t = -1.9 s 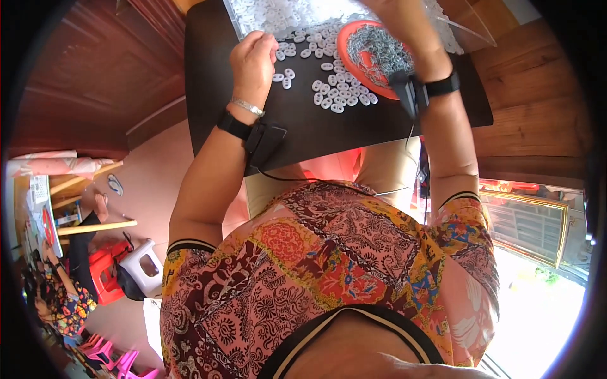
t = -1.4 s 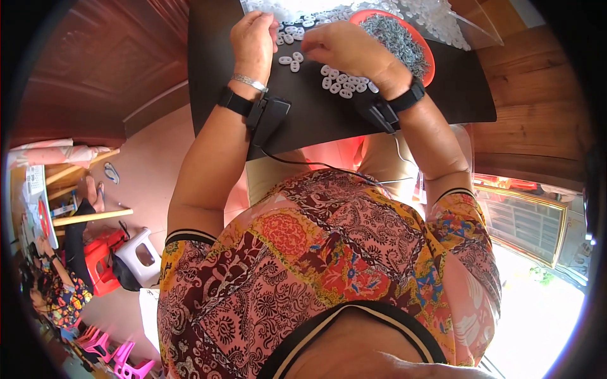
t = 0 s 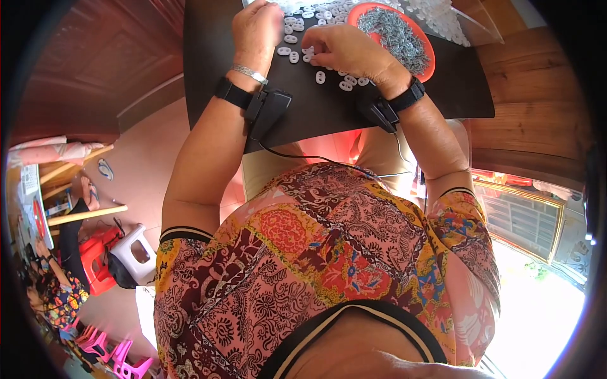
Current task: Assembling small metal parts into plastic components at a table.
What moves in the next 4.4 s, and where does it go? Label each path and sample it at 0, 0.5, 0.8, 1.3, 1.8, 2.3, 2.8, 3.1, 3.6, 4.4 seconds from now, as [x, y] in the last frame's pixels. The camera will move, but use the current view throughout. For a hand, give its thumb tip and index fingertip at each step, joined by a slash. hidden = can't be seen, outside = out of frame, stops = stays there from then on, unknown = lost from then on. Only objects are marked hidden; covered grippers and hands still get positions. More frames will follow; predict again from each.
white oval plastic piece: hidden hidden hidden [285, 17] [292, 23] [299, 28] [307, 28] [305, 22] [303, 26] [306, 31]
left hand: [273, 5]/[279, 17] [274, 5]/[281, 18] [275, 6]/[281, 19] [276, 7]/[281, 21] [304, 27]/[304, 24] [300, 32]/[299, 36] [305, 29]/[308, 35] stops
right hand: [317, 59]/[310, 46] [314, 56]/[308, 45] [314, 59]/[306, 46] [312, 58]/[309, 47] [314, 34]/[313, 29] [318, 21]/[316, 21] [315, 25]/[311, 27] [313, 27]/[309, 24] [315, 30]/[308, 23] [339, 23]/[335, 13]

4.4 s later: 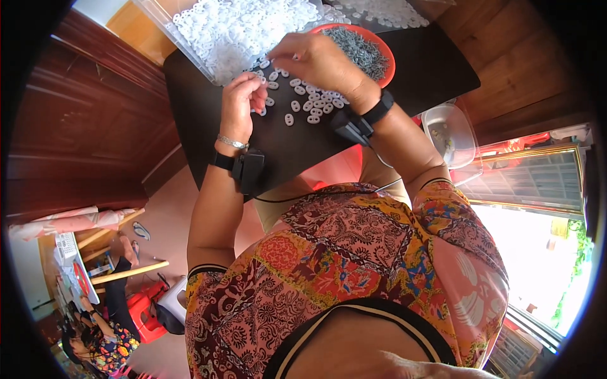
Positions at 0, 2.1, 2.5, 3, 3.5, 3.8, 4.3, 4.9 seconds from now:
white oval plastic piece: [262, 80] [260, 75] [260, 75] hidden hidden hidden [253, 78] [243, 76]
left hand: [257, 78]/[265, 82] [253, 74]/[262, 78] [253, 73]/[260, 78] [244, 81]/[254, 85] [247, 81]/[256, 85] [266, 67]/[275, 71] [252, 78]/[260, 83] [240, 78]/[247, 84]
right hand: [280, 64]/[274, 57] [334, 60]/[333, 59] [338, 43]/[338, 43] [228, 129]/[235, 123] [271, 301]/[271, 275] [258, 107]/[251, 101] [255, 62]/[255, 61] [249, 70]/[249, 72]

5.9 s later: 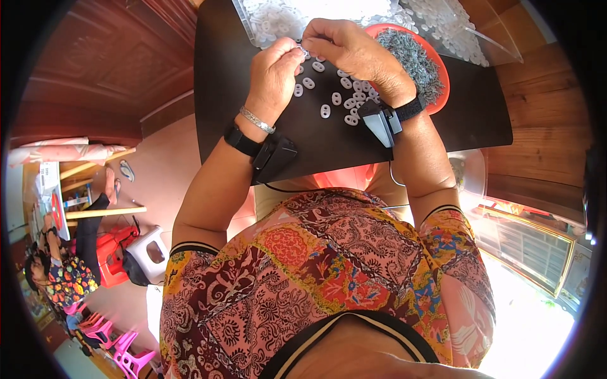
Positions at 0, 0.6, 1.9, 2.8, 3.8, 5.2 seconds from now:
white oval plastic piece: [303, 51] [296, 46] [298, 48] [282, 39] [277, 38] [288, 41]
small metal pin: [301, 45] [295, 43] [298, 44] [284, 37] [278, 33] hidden
left hand: [300, 50]/[303, 59] [295, 46]/[301, 55] [303, 54]/[307, 64] [281, 41]/[285, 47] [270, 36]/[277, 46] [281, 42]/[293, 48]
right hand: [308, 44]/[310, 44] [304, 39]/[302, 38] [306, 48]/[310, 48] [321, 53]/[320, 47] [293, 50]/[283, 42] [297, 32]/[295, 31]

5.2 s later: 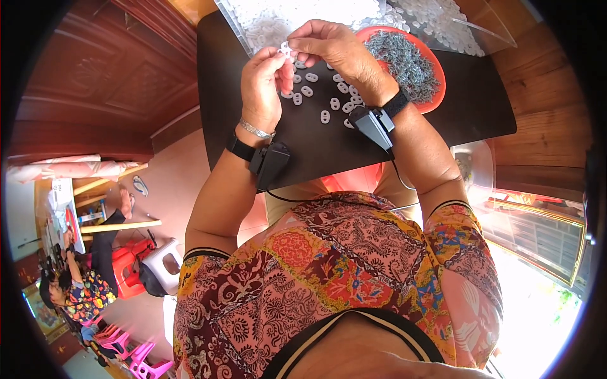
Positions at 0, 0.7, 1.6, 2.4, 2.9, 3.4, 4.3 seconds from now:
right hand: [292, 43]/[290, 43] [297, 41]/[294, 41] [293, 51]/[290, 45] [289, 64]/[287, 47] stops

